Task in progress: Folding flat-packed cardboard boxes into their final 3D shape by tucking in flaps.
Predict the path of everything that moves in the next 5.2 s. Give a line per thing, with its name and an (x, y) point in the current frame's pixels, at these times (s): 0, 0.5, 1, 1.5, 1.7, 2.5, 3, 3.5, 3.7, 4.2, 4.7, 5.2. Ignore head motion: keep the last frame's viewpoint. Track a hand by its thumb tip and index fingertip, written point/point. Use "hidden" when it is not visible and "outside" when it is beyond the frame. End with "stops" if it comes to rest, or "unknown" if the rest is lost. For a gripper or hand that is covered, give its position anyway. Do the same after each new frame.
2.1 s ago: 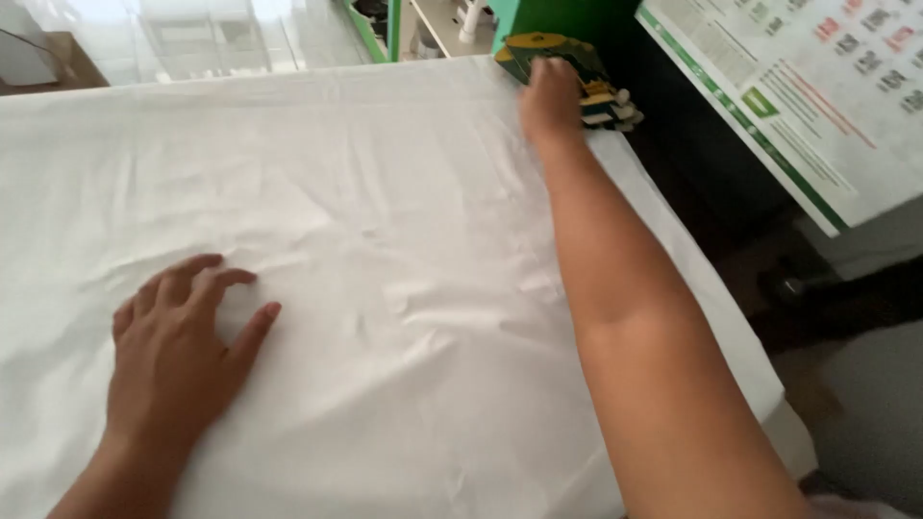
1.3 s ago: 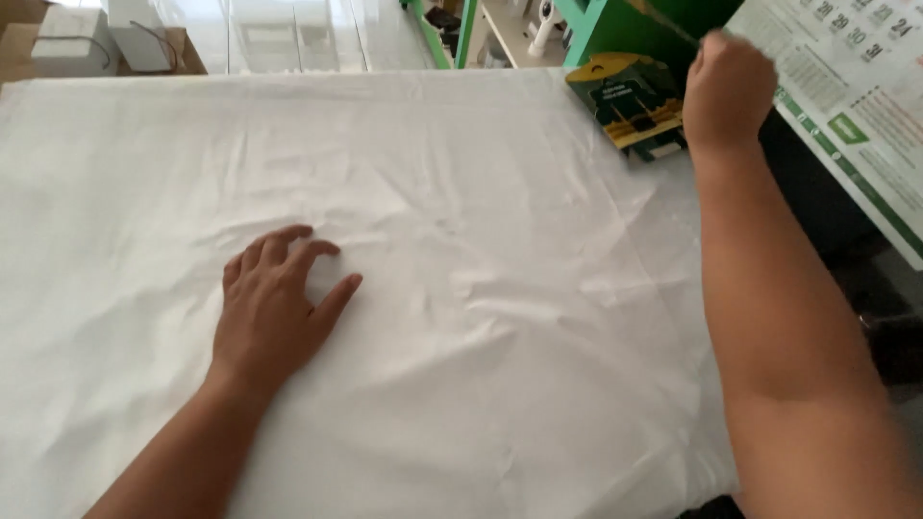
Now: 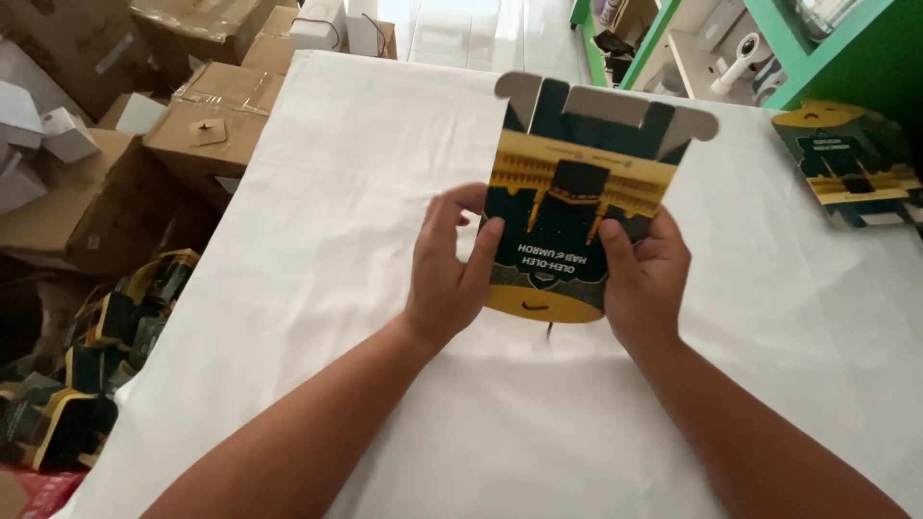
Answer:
green and yellow cardboard gift box: (574, 205) (564, 208) (545, 222) (567, 241) (568, 249) (549, 246) (568, 252) (569, 251) (571, 251) (566, 245) (567, 259) (562, 244)
left hand: (497, 222)/(493, 194) (542, 276)/(506, 186) (568, 294)/(497, 187) (569, 297)/(477, 180) (532, 272)/(520, 225) (504, 223)/(533, 190) (549, 293)/(545, 254) (553, 297)/(555, 264) (532, 286)/(547, 269) (575, 334)/(546, 258) (534, 289)/(489, 188) (552, 277)/(529, 219)
right hand: (607, 217)/(607, 210) (565, 253)/(611, 177) (533, 304)/(598, 200) (595, 255)/(595, 216) (593, 255)/(582, 225) (600, 275)/(617, 235) (601, 283)/(627, 248) (584, 294)/(582, 256) (576, 285)/(559, 268) (591, 279)/(583, 270) (556, 311)/(627, 276) (626, 227)/(626, 198)

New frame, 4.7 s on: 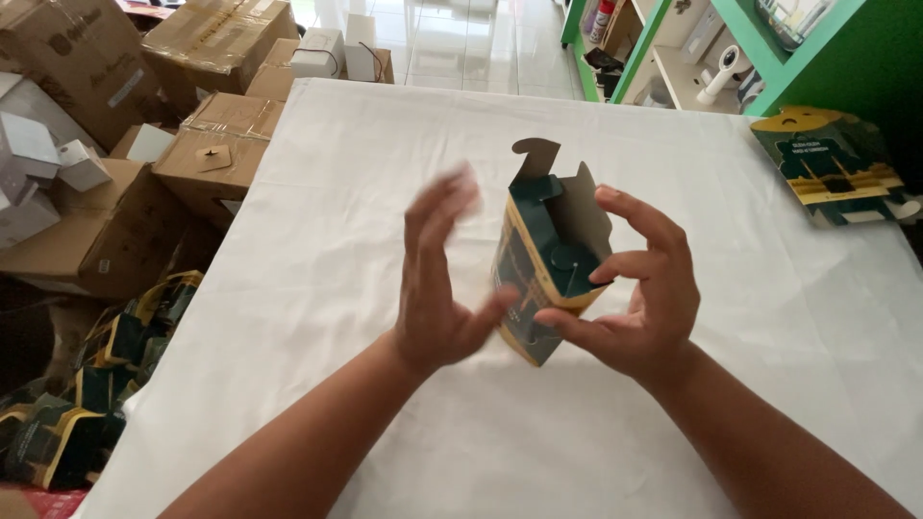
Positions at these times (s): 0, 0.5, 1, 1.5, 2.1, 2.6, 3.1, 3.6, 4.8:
green and yellow cardboard gift box: (548, 262) (542, 248) (554, 276) (541, 263) (554, 226) (561, 252) (558, 254) (560, 252) (539, 259)
left hand: (515, 290)/(469, 198) (535, 281)/(508, 226) (558, 331)/(569, 303) (553, 329)/(547, 288) (527, 273)/(517, 254) (540, 280)/(521, 259) (539, 289)/(532, 261) (537, 289)/(529, 262) (542, 285)/(545, 270)
right hand: (539, 313)/(604, 277) (602, 231)/(600, 204) (589, 298)/(590, 296) (572, 300)/(566, 285) (530, 314)/(527, 278) (557, 259)/(564, 256) (567, 248)/(574, 259) (560, 267)/(573, 279) (572, 254)/(574, 249)

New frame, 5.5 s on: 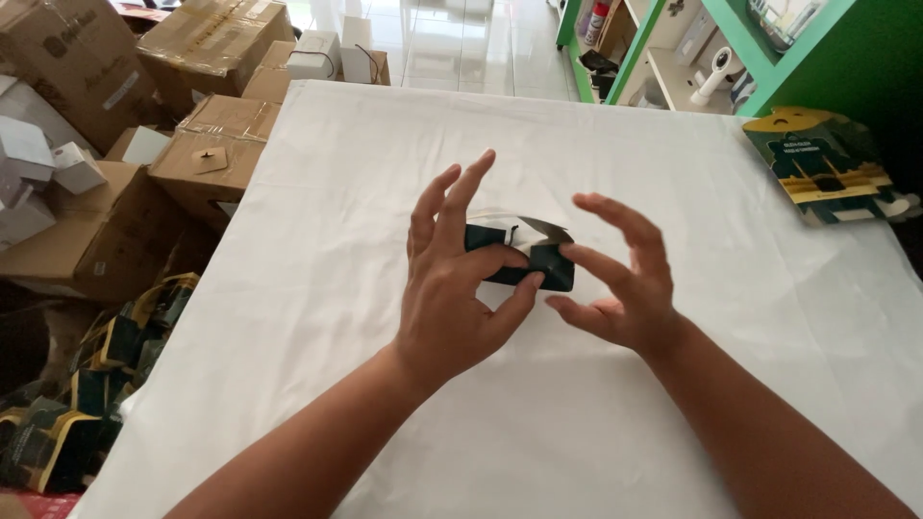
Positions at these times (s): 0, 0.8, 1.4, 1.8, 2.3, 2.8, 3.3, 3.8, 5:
green and yellow cardboard gift box: (519, 252) (526, 233) (529, 260) (547, 295) (541, 268) (530, 265) (519, 266) (519, 267) (533, 237)
left hand: (536, 271)/(524, 274) (496, 257)/(480, 208) (544, 353)/(523, 264) (549, 379)/(544, 324) (529, 312)/(513, 281) (529, 312)/(513, 289) (531, 309)/(515, 290) (536, 310)/(519, 293) (512, 275)/(497, 211)
right hand: (550, 296)/(567, 251) (564, 266)/(613, 206) (554, 286)/(551, 204) (600, 254)/(590, 243) (555, 288)/(538, 244) (559, 259)/(584, 242) (563, 257)/(563, 238) (559, 261)/(551, 241) (553, 277)/(590, 226)

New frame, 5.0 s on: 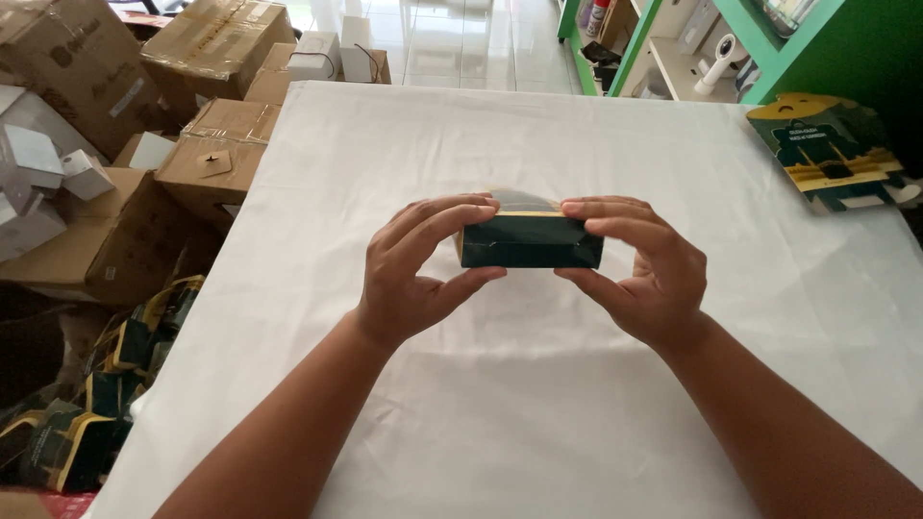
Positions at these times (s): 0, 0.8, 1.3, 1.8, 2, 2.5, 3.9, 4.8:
green and yellow cardboard gift box: (529, 234) (512, 201) (572, 192) (528, 247) (543, 258) (533, 261) (530, 258) (514, 250)
left hand: (509, 272)/(492, 208) (485, 233)/(448, 182) (543, 281)/(495, 222) (546, 312)/(490, 198) (551, 318)/(511, 213) (550, 316)/(517, 225) (512, 266)/(514, 244) (506, 336)/(493, 183)
right hand: (551, 273)/(586, 221) (583, 302)/(615, 250) (611, 203)/(629, 178) (641, 279)/(555, 215) (627, 228)/(579, 232) (590, 225)/(560, 239) (549, 266)/(549, 225) (581, 263)/(582, 204)

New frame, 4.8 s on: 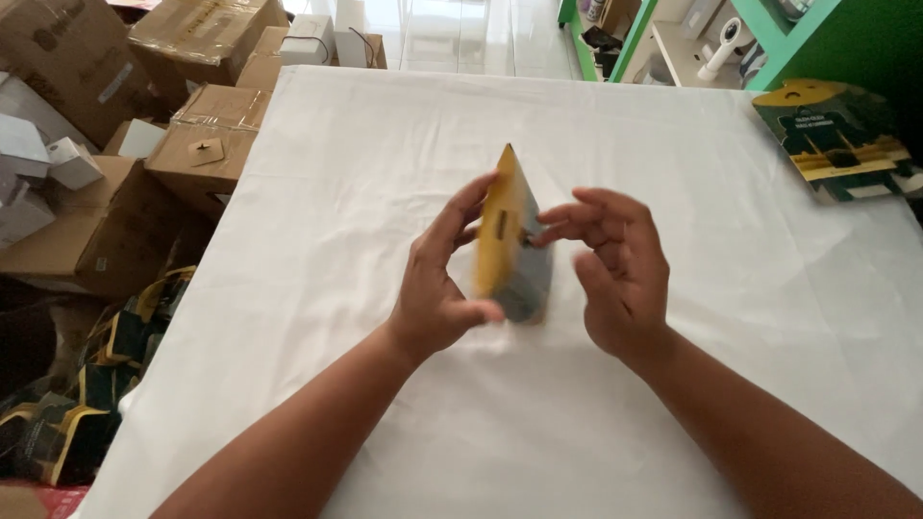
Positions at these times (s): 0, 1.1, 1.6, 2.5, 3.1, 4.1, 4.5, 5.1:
green and yellow cardboard gift box: (512, 242) (529, 236) (523, 242) (522, 251) (505, 254) (507, 250) (528, 224) (517, 218)
left hand: (503, 333)/(490, 173) (505, 242)/(499, 255) (533, 270)/(503, 236) (512, 235)/(506, 233) (484, 216)/(513, 235) (470, 215)/(447, 191) (509, 241)/(438, 176) (493, 216)/(505, 231)
right hand: (582, 256)/(583, 194) (590, 224)/(589, 229) (533, 266)/(543, 251) (559, 226)/(542, 225) (527, 261)/(525, 258) (562, 238)/(540, 220) (569, 218)/(547, 212) (559, 230)/(541, 224)

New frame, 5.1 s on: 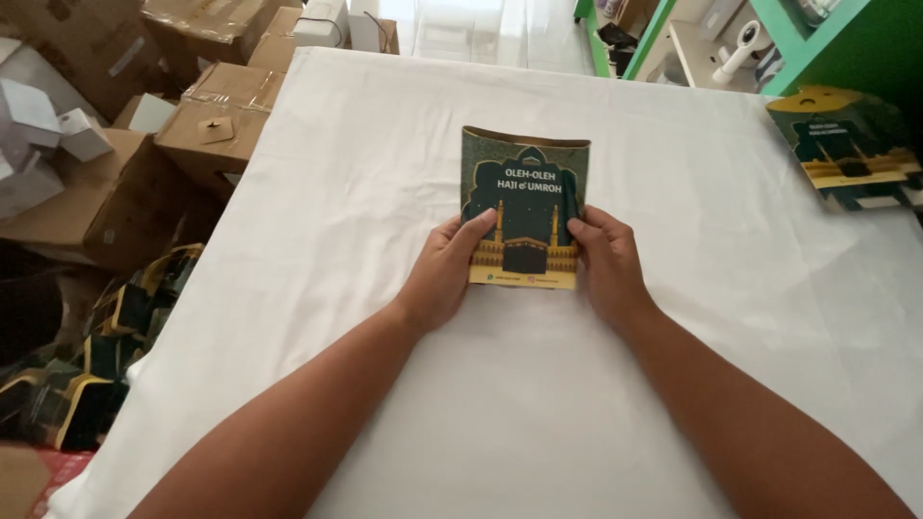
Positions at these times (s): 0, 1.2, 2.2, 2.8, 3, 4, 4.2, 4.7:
green and yellow cardboard gift box: (525, 209) (77, 414) hidden hidden hidden hidden hidden hidden
green and yellow cardboard gift box: (847, 147) (847, 147) (847, 147) (863, 132) (866, 143) (514, 133) (497, 143) (497, 122)
left hand: (502, 206)/(513, 222) (58, 420)/(26, 418) (517, 239)/(517, 199) (511, 250)/(508, 221) (512, 251)/(510, 221) (458, 169)/(467, 158) (464, 167)/(475, 167) (420, 160)/(425, 130)
right hand: (566, 224)/(548, 217) (595, 211)/(588, 227) (564, 227)/(545, 250) (785, 164)/(800, 146) (819, 185)/(841, 157) (561, 197)/(547, 197) (561, 204)/(541, 209) (597, 201)/(583, 187)

